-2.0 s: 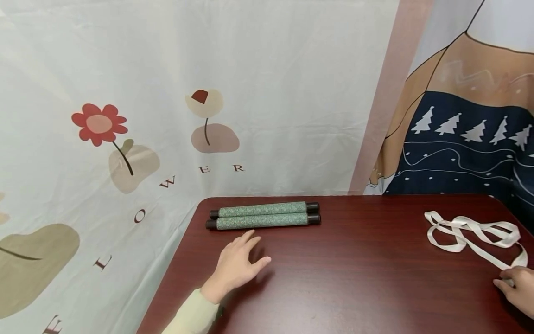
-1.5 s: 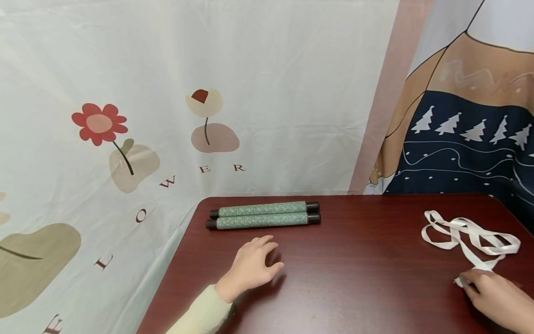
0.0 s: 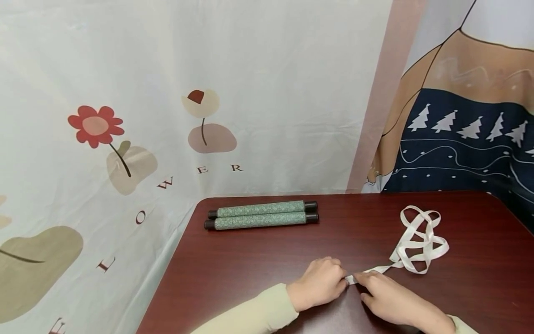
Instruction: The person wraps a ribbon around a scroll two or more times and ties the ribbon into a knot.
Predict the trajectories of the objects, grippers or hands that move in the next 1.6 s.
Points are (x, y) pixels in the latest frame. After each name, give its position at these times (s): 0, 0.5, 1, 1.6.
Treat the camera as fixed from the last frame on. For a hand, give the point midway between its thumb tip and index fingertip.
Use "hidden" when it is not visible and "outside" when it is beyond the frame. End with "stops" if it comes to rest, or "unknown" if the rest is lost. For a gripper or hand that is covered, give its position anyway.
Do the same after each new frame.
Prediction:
white ribbon: (415, 244) (412, 244) (407, 244) (411, 258)
left hand: (336, 284) (334, 286) (319, 281) (284, 276)
right hand: (347, 290) (355, 283) (380, 278) (411, 273)

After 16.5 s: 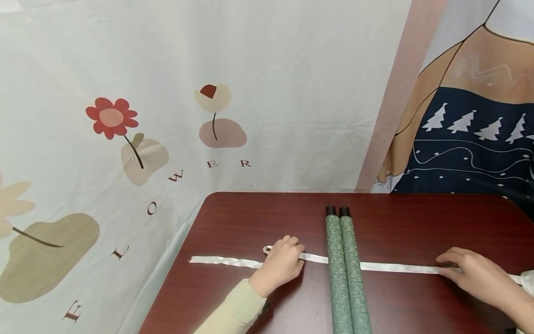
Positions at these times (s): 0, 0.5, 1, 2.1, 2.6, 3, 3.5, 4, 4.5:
white ribbon: (371, 267) (371, 267) (370, 267) (370, 267) (367, 261) (353, 248) stops
left hand: (293, 258) (280, 262) (279, 257) (317, 236) (338, 245) (352, 257) (348, 254) (345, 253) (342, 252)
right hand: (433, 267) (426, 273) (424, 269) (392, 243) (361, 234) (347, 233) (339, 233) (341, 248) (353, 258)

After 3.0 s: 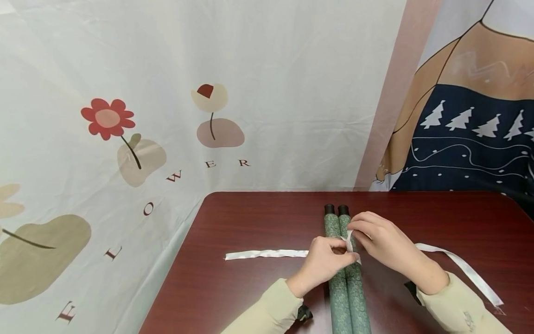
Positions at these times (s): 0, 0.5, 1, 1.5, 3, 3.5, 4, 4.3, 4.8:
white ribbon: (351, 247) (348, 250) (349, 248) (350, 249) (377, 253) (377, 257) (350, 240) (344, 237) (345, 237)
left hand: (350, 256) (347, 252) (344, 252) (341, 251) (338, 246) (342, 247) (344, 244) (342, 241) (340, 238)
right hand: (345, 232) (338, 232) (339, 247) (352, 257) (453, 272) (436, 252) (348, 253) (337, 249) (341, 242)

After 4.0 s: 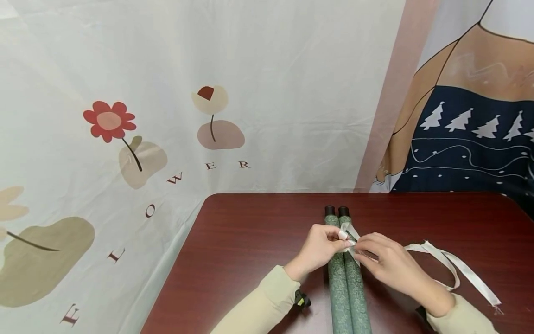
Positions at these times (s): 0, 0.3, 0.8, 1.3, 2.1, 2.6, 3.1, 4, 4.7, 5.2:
white ribbon: (350, 241) (345, 238) (345, 238) (345, 238) (349, 246) (349, 247) (350, 248) (352, 250) (354, 257) (354, 256)
left hand: (345, 245) (343, 242) (341, 239) (333, 239) (341, 255) (346, 257) (344, 253) (341, 256) (334, 255) (328, 253)
right hand: (349, 254) (338, 250) (341, 243) (344, 243) (345, 250) (344, 255) (344, 254) (346, 252) (352, 258) (357, 256)

